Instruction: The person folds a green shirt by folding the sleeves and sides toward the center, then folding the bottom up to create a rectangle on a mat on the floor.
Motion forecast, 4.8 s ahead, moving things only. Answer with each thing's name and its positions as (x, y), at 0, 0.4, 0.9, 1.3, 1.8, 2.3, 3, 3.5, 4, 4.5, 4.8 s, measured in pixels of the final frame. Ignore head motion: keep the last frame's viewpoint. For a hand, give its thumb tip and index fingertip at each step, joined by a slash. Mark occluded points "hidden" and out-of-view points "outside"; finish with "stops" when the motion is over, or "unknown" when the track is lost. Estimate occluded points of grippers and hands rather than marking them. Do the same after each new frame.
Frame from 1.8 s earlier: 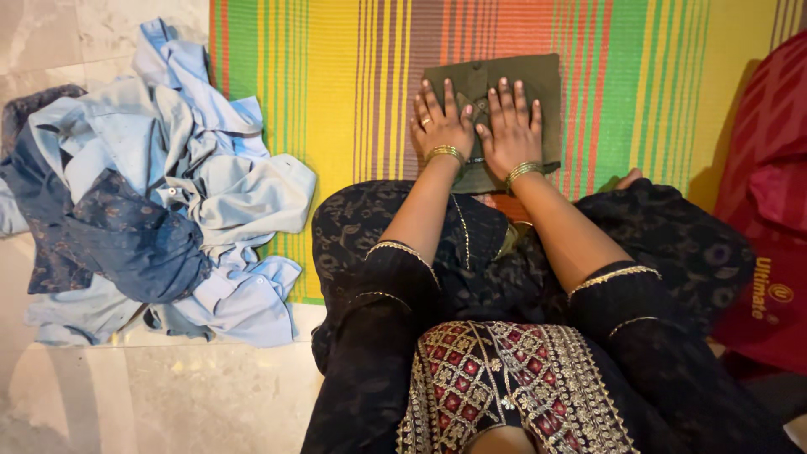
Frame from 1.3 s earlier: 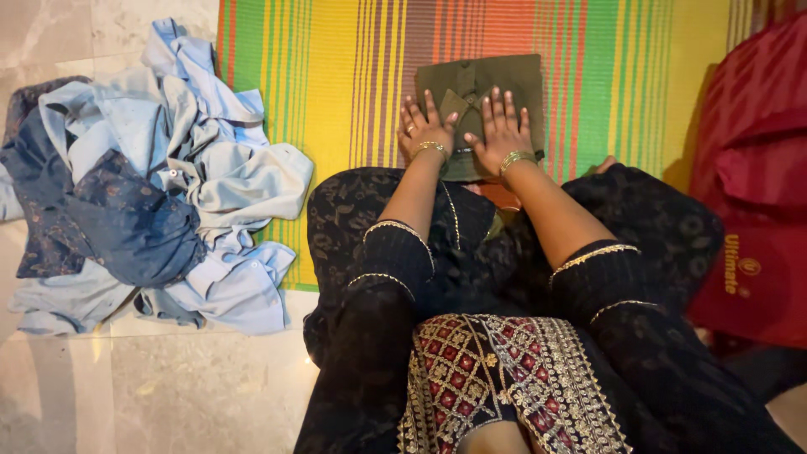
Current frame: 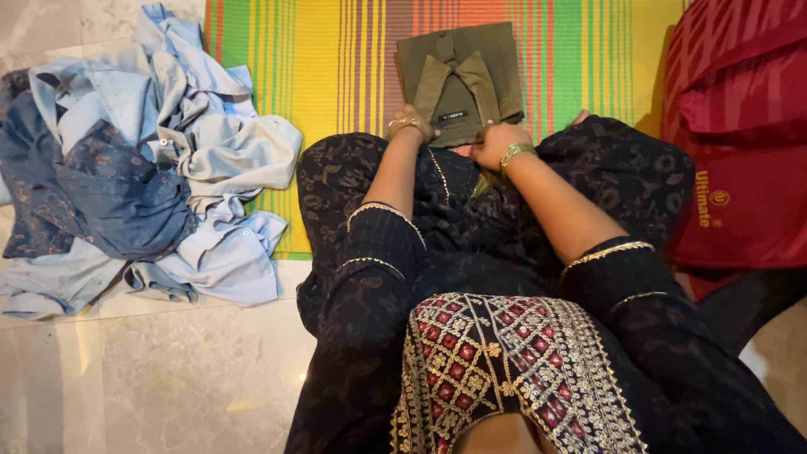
left hand: (440, 131)/(406, 107) (423, 123)/(401, 97) (457, 105)/(446, 85) (478, 99)/(473, 94) (482, 104)/(478, 105) (481, 102)/(476, 105) (481, 114)/(473, 113) (489, 125)/(477, 126) (491, 130)/(477, 130) (484, 99)/(478, 107) (478, 109)/(471, 114)
right hand: (473, 151)/(485, 141) (506, 98)/(506, 106) (510, 87)/(510, 86) (500, 67)/(500, 75) (477, 64)/(487, 72) (484, 60)/(505, 69) (485, 77)/(498, 83) (494, 63)/(499, 72) (492, 67)/(496, 76) (494, 59)/(501, 71) (487, 69)/(499, 71)

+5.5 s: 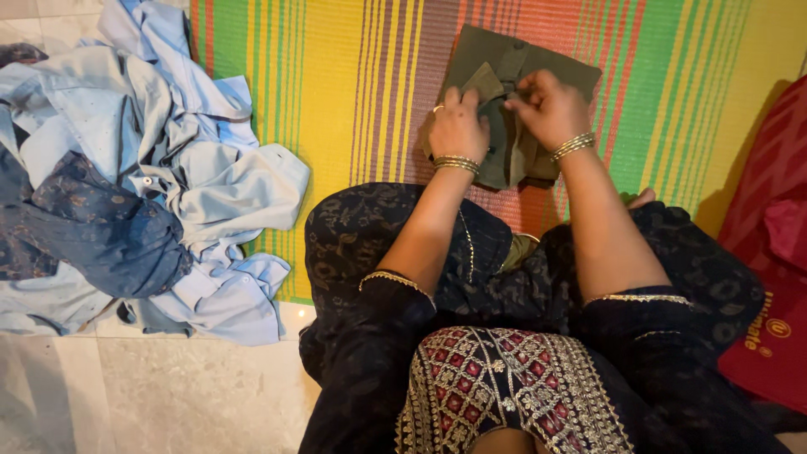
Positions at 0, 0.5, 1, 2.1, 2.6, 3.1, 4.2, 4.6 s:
olive green shirt: (513, 107) (512, 115) (513, 115) (512, 112) (511, 110) (510, 104) (514, 91) (514, 88)
left hand: (483, 119)/(475, 97) (484, 130)/(475, 120) (459, 119)/(448, 113) (454, 132)/(436, 126) (464, 124)/(441, 100) (466, 123)/(428, 77) (464, 129)/(429, 84) (462, 128)/(431, 88)
right hand: (507, 105)/(528, 88) (505, 116)/(519, 104) (507, 117)/(520, 104) (510, 113)/(522, 102) (509, 112)/(520, 100) (500, 147)/(514, 91) (502, 135)/(507, 128) (503, 132)/(512, 133)

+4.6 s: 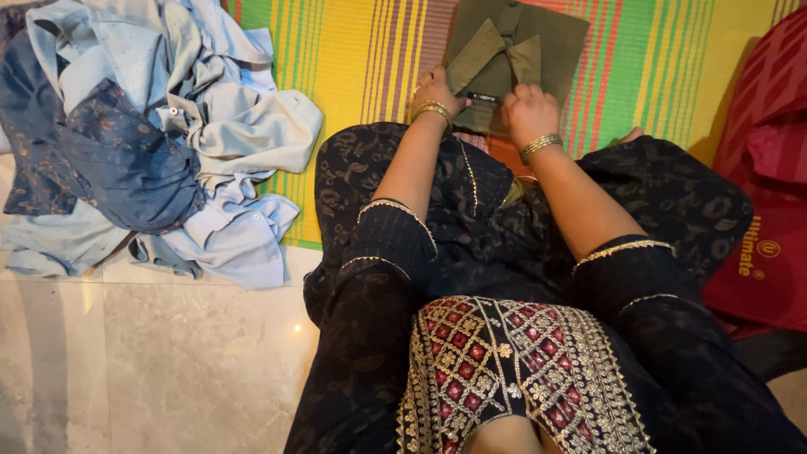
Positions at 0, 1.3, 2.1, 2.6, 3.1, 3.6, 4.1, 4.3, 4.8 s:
left hand: (468, 105)/(441, 71) (467, 103)/(439, 68) (464, 102)/(437, 70) (467, 90)/(432, 70) (452, 75)/(435, 82) (448, 70)/(435, 80) (460, 91)/(441, 95) (458, 89)/(444, 94) (454, 88)/(434, 85)
right hand: (504, 107)/(512, 108) (564, 81)/(582, 48) (570, 93)/(598, 69) (565, 68)/(567, 80) (524, 96)/(547, 96) (543, 88)/(569, 86) (555, 93)/(569, 98) (553, 90)/(566, 98) (558, 92)/(578, 87)

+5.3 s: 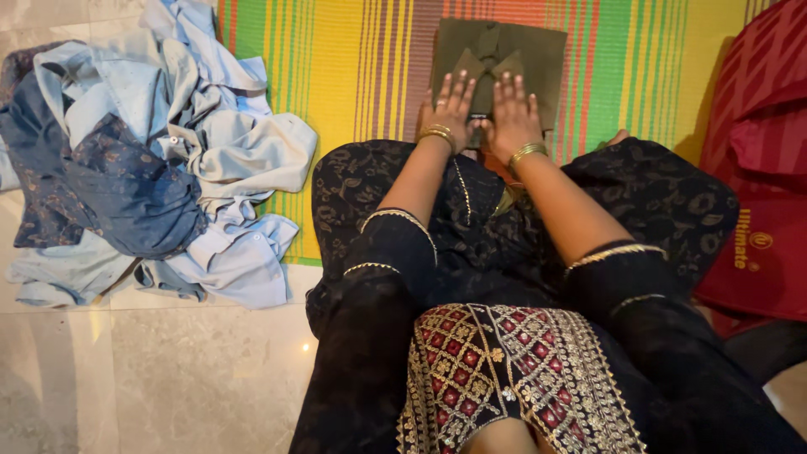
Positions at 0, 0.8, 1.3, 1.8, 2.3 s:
olive green shirt: (497, 83) (477, 85) (486, 82) (483, 78) (512, 86)
left hand: (477, 122)/(473, 78) (441, 90)/(404, 76) (450, 88)/(429, 90) (447, 86)/(424, 86) (479, 112)/(469, 118)
right hand: (484, 116)/(501, 76) (598, 96)/(622, 61) (648, 284)/(663, 279) (769, 188)/(727, 220) outside

